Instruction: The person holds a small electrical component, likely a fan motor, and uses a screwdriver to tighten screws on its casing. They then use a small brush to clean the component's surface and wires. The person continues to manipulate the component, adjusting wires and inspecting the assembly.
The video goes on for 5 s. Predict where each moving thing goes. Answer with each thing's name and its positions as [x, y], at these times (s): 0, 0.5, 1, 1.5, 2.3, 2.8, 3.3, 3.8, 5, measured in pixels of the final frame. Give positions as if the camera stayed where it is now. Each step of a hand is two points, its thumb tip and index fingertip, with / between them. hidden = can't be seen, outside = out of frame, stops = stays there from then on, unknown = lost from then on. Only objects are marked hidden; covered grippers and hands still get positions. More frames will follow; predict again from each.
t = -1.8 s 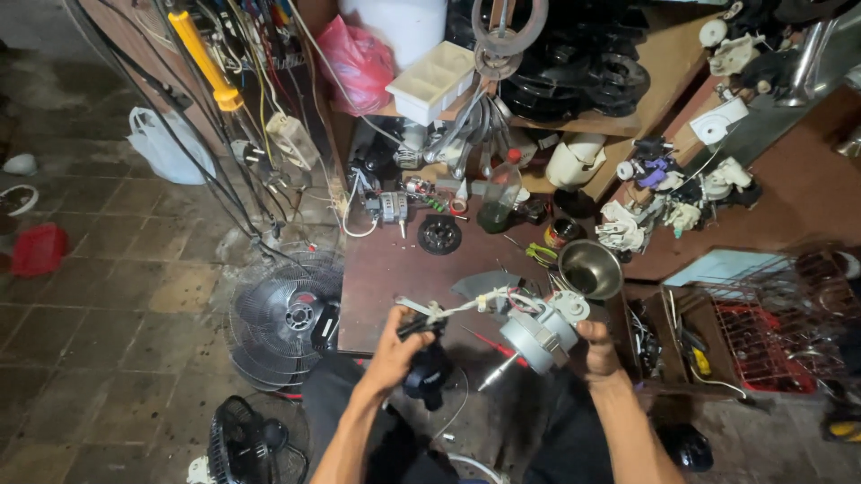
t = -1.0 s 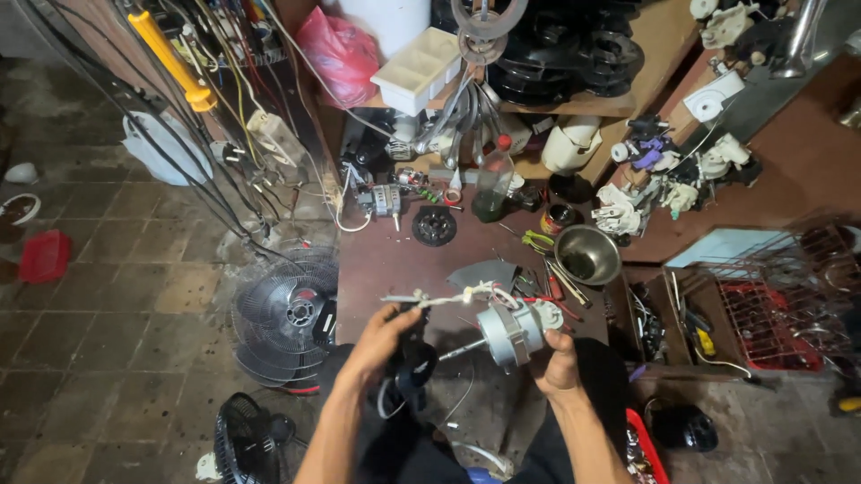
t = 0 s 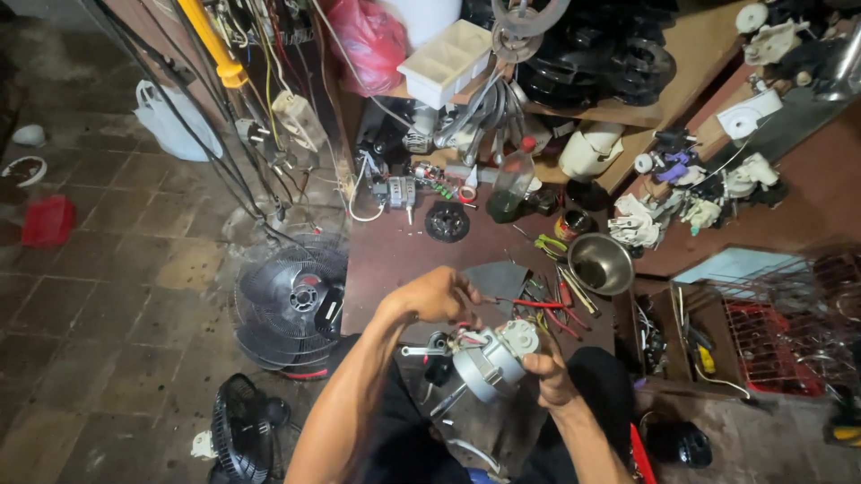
silver fan motor with white gearbox: [494, 363] [496, 344] [508, 339] [521, 354] [539, 352] [533, 343] [518, 345] [515, 349] [487, 288]
black plastic fan neck housing: [439, 370] [452, 360] [452, 365] [458, 366] [468, 367] [465, 347] [457, 353] hidden [468, 369]
left hand: [476, 326]/[475, 310] [415, 305]/[406, 284] [433, 364]/[427, 314] [485, 354]/[488, 332] [513, 311]/[520, 316] [466, 280]/[464, 293] [483, 350]/[463, 340] [474, 348]/[456, 351] [462, 310]/[461, 342]
right hand: [526, 361]/[504, 331] [526, 351]/[512, 322] [544, 346]/[518, 318] [550, 353]/[524, 316] [578, 346]/[532, 320] [573, 344]/[531, 309] [553, 347]/[517, 312] [551, 357]/[504, 314] [494, 304]/[509, 285]

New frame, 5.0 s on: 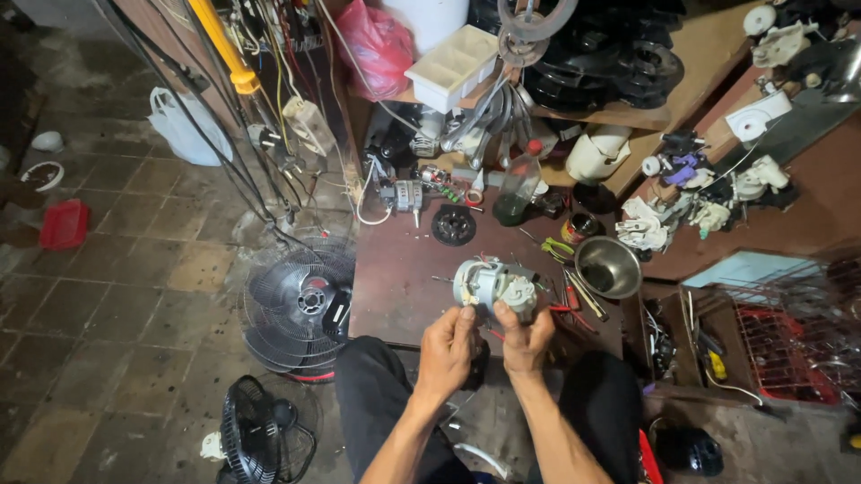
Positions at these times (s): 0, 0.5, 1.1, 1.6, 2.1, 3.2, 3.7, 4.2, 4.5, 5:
silver fan motor with white gearbox: [494, 288] [489, 292] [481, 292] [481, 286] [476, 285] [473, 286] [462, 269] [441, 260] [429, 261] [438, 259]
black plastic fan neck housing: [475, 368] [471, 369] [465, 363] [462, 363] [463, 360] [456, 360] [457, 354] [448, 338] stops
left hand: [469, 309]/[468, 341] [463, 302]/[470, 304] [471, 310]/[471, 315] [474, 303]/[473, 310] [473, 303]/[456, 297] [476, 298]/[445, 308] [463, 280]/[410, 282] [430, 274]/[418, 248] [423, 273]/[409, 251] [434, 276]/[412, 247]
right hand: [502, 304]/[516, 286] [484, 303]/[503, 295] [489, 302]/[499, 295] [486, 288]/[495, 284] [477, 288]/[486, 286] [482, 283]/[488, 283] [470, 265]/[487, 270] [457, 263]/[465, 238] [455, 273]/[463, 273] [444, 274]/[449, 275]

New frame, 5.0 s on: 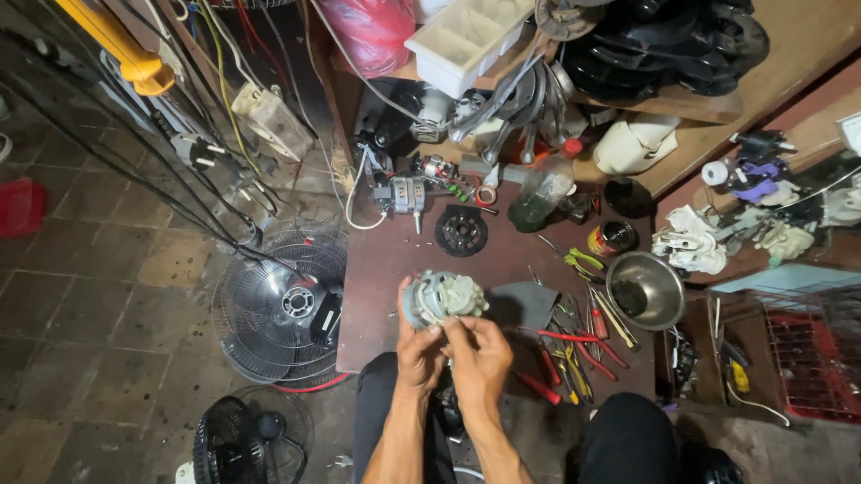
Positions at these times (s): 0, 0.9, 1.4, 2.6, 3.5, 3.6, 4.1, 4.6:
left hand: [438, 328]/[410, 279] [438, 326]/[420, 281] [440, 326]/[420, 281] [445, 327]/[417, 284] [443, 326]/[417, 283] [448, 328]/[418, 282] [459, 330]/[423, 278] [461, 329]/[423, 278]
right hand: [451, 321]/[457, 321] [457, 350]/[477, 349] [471, 340]/[473, 337] [466, 344]/[483, 344] [462, 347]/[479, 338] [460, 347]/[479, 339] [469, 349]/[482, 342] [484, 334]/[472, 327]

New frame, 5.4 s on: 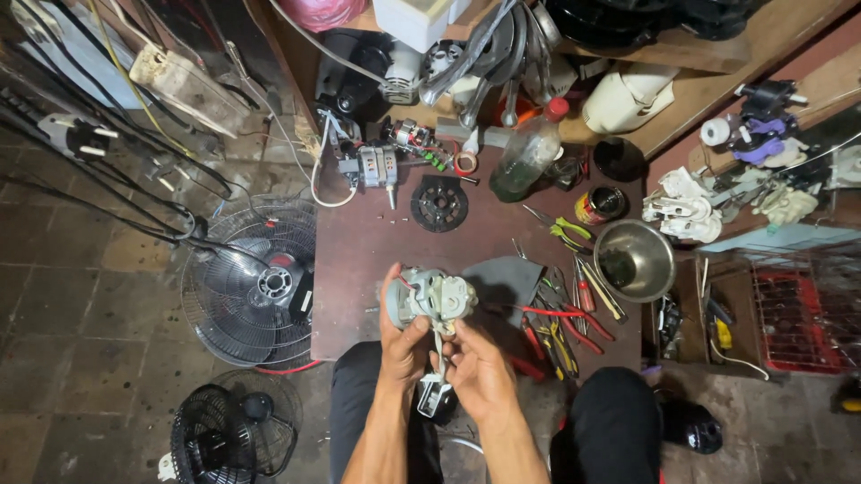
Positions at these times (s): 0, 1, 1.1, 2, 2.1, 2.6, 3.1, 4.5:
silver fan motor with white gearbox: [429, 300] [425, 293] [422, 291] [399, 283] [398, 283] [402, 283] [392, 278] [393, 280]
black plastic fan neck housing: [436, 402] [449, 398] [450, 397] [449, 390] [449, 389] [448, 385] [429, 360] [441, 312]
left hand: [427, 320]/[400, 268] [422, 309]/[422, 285] [415, 302]/[423, 287] [366, 275]/[410, 279] [368, 281]/[405, 284] [379, 282]/[412, 277] [368, 286]/[397, 268] [370, 275]/[384, 265]
right hand: [457, 324]/[453, 322] [444, 311]/[446, 310] [436, 309]/[442, 305] [400, 326]/[412, 302] [401, 325]/[402, 286] [413, 291]/[406, 289] [412, 381]/[435, 320] [423, 325]/[447, 278]

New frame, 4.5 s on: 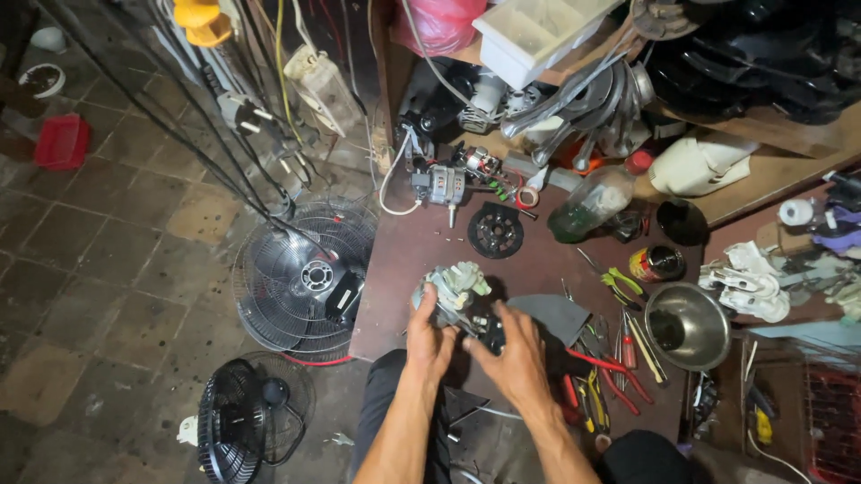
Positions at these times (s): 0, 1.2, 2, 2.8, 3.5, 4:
black plastic fan neck housing: [490, 333] [544, 354] stops
left hand: [430, 284]/[442, 277] [452, 290]/[435, 283] [436, 288]/[421, 288] [435, 286]/[422, 287] [438, 289]/[430, 294] [436, 292]/[431, 290]
right hand: [468, 344]/[498, 302] [443, 319]/[457, 303] [438, 314]/[446, 314] [441, 321]/[438, 311] [446, 323]/[445, 318] [455, 322]/[451, 313]

